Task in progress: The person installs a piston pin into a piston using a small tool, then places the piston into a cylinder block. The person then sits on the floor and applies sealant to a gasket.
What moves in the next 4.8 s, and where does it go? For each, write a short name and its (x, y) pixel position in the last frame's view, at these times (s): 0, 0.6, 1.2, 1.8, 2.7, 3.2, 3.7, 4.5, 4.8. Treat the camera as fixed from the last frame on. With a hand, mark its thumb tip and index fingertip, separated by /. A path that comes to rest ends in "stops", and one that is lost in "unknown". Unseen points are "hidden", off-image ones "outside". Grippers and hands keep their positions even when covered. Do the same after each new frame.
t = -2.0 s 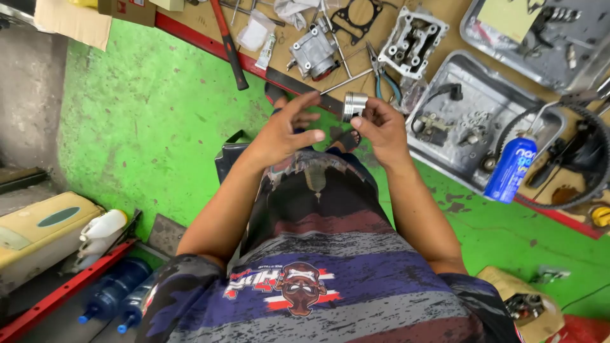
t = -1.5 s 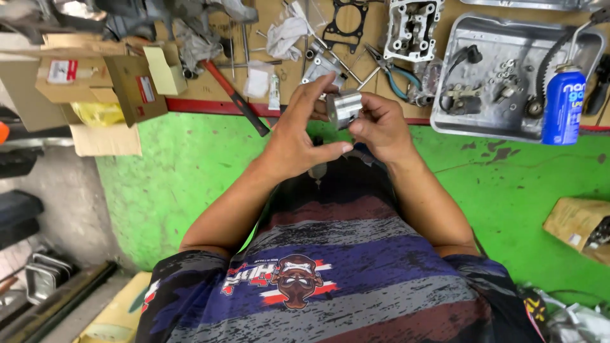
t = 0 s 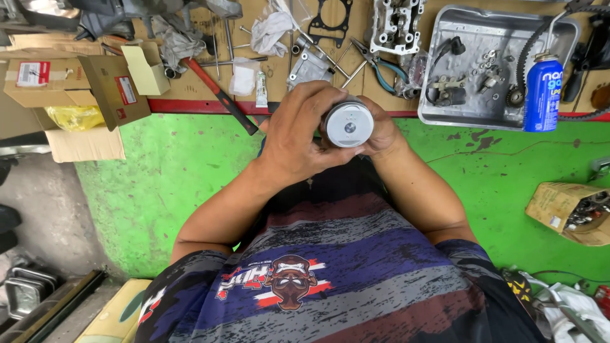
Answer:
silver metal piston: (349, 125) (339, 115) (327, 135) (319, 116) (317, 96) (319, 100) (319, 102) (327, 89) (324, 78)
left hand: (362, 143)/(346, 90) (351, 143)/(333, 68) (329, 164)/(318, 83) (322, 142)/(307, 77) (323, 115)/(312, 86) (323, 119)/(314, 101) (322, 121)/(313, 93) (305, 107)/(304, 81) (326, 118)/(299, 72)
right hand: (366, 120)/(340, 116) (359, 123)/(339, 128) (350, 168)/(310, 108) (325, 134)/(312, 97) (320, 121)/(315, 73) (323, 123)/(319, 80) (323, 126)/(324, 82) (318, 112)/(343, 65) (315, 95)/(345, 61)

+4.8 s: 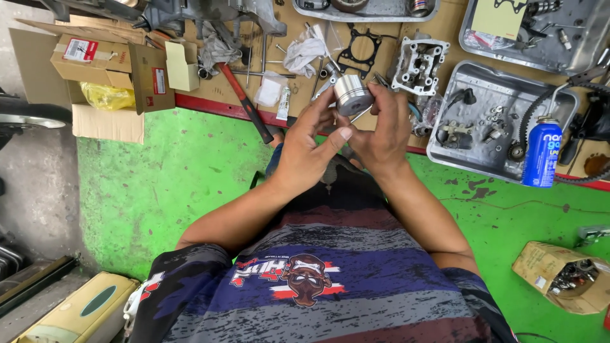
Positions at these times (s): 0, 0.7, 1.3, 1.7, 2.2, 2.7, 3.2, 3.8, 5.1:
silver metal piston: (352, 96) (335, 97) (307, 102) (299, 113) (292, 116) (275, 115) (291, 110) (321, 106) (331, 103)
left hand: (348, 131)/(330, 87) (338, 118)/(324, 79) (313, 118)/(304, 85) (303, 124)/(295, 99) (297, 126)/(290, 103) (281, 125)/(271, 101) (296, 124)/(287, 89) (325, 123)/(321, 78) (341, 124)/(325, 77)
right hand: (340, 110)/(373, 84) (365, 138)/(368, 101) (427, 111)/(426, 106) (382, 124)/(379, 122) (376, 110)/(379, 108) (374, 90)/(372, 91) (372, 93)/(377, 97) (366, 118)/(372, 107) (351, 112)/(371, 112)

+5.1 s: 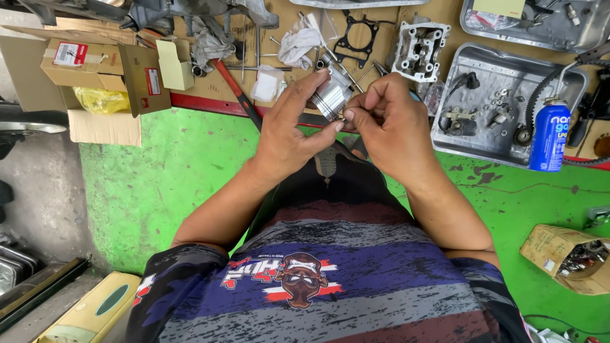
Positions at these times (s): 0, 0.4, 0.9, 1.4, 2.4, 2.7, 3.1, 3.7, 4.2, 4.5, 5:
silver metal piston: (330, 99) (330, 97) (327, 104) (332, 111) (331, 114) (337, 119) (337, 118) (341, 122) (337, 125) (315, 113) (300, 115)
left hand: (341, 121)/(322, 72) (339, 119)/(324, 73) (340, 124)/(328, 73) (339, 129)/(337, 87) (338, 132)/(335, 88) (346, 137)/(340, 86) (341, 134)/(338, 86) (348, 135)/(345, 93) (345, 138)/(342, 101) (314, 122)/(320, 92) (301, 128)/(300, 98)
right hand: (351, 108)/(372, 106) (348, 107)/(365, 104) (343, 112)/(360, 104) (347, 119)/(359, 107) (348, 128)/(352, 121) (351, 132)/(354, 129) (351, 127)/(353, 125) (358, 138)/(355, 134) (358, 146)/(352, 137) (415, 121)/(410, 106) (373, 108)/(373, 120)

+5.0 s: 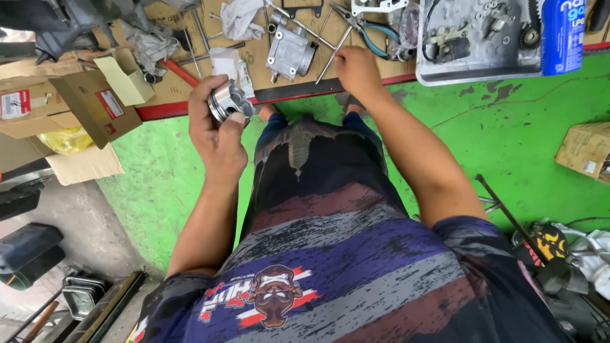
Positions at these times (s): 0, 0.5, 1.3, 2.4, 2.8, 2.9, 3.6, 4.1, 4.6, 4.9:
silver metal piston: (230, 102) (218, 106) (229, 99) (233, 99) (230, 97) (230, 95) (221, 95) (220, 81) (139, 46) (225, 90)
screwdriver with red and black handle: hidden (325, 62) (290, 120) (303, 113) (295, 118) (289, 115) (329, 172) (309, 177) (316, 199) (324, 86)
left hand: (237, 117)/(223, 83) (231, 118)/(209, 83) (240, 115)/(221, 69) (245, 115)/(229, 69) (241, 111)/(222, 70) (239, 108)/(220, 70) (231, 109)/(216, 66) (229, 91)/(209, 55) (166, 68)/(127, 15) (235, 109)/(225, 54)
right hand: (340, 56)/(344, 70) (329, 38)/(335, 32) (303, 130)/(292, 115) (315, 123)/(301, 109) (310, 132)/(288, 104) (308, 129)/(281, 104) (298, 148)/(256, 112) (277, 148)/(248, 94) (309, 191)/(270, 123) (287, 100)/(291, 98)

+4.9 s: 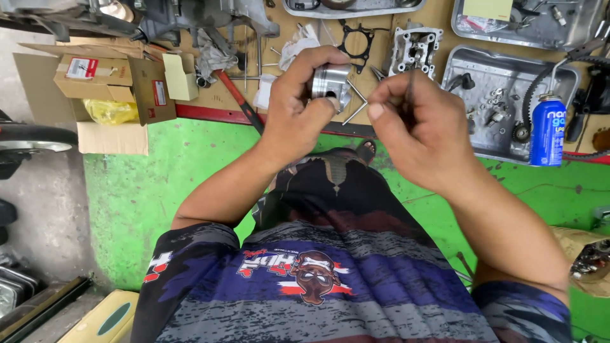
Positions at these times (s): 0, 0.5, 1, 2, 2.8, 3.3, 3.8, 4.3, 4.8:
silver metal piston: (330, 87) (348, 100) (347, 100) (347, 102) (348, 102) (347, 104) (344, 104) (341, 93) (349, 95)
screwdriver with red and black handle: (409, 100) (410, 103) (376, 120) (364, 120) (364, 120) (360, 119) (358, 119) (368, 105) (370, 108)
left hand: (330, 103)/(344, 60) (351, 116)/(363, 73) (348, 118)/(361, 73) (349, 117)/(356, 76) (350, 118)/(358, 75) (345, 119)/(358, 77) (341, 120)/(357, 76) (347, 110)/(351, 66) (359, 119)/(357, 62)
right hand: (375, 105)/(379, 104) (361, 105)/(366, 106) (384, 129)/(378, 116) (370, 128)/(363, 113) (370, 127)/(364, 114) (371, 124)/(360, 119) (384, 130)/(359, 113) (378, 120)/(373, 97) (377, 120)/(372, 99)

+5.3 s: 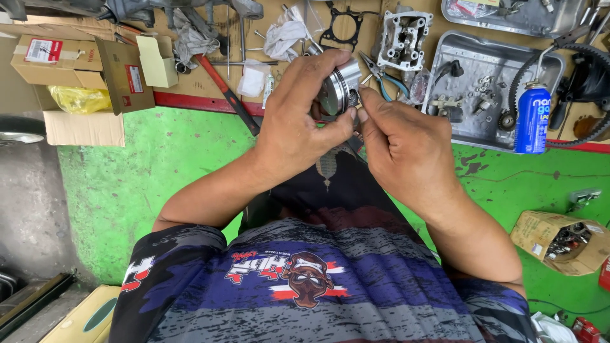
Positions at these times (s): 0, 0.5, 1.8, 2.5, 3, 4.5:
silver metal piston: (340, 88) (339, 84) (354, 115) (351, 113) (355, 126) (360, 128)
screwdriver with red and black handle: (359, 101) (360, 98) (461, 115) (446, 113) (438, 113) hidden
left hand: (348, 111)/(345, 55) (347, 110)/(346, 49) (355, 143)/(372, 80) (361, 138)/(364, 83) (361, 153)/(365, 89) (356, 154)/(374, 91)
right hand: (367, 112)/(359, 92) (368, 110)/(362, 90) (358, 121)/(363, 116) (356, 117)/(356, 105) (359, 131)/(361, 114) (373, 135)/(384, 123)

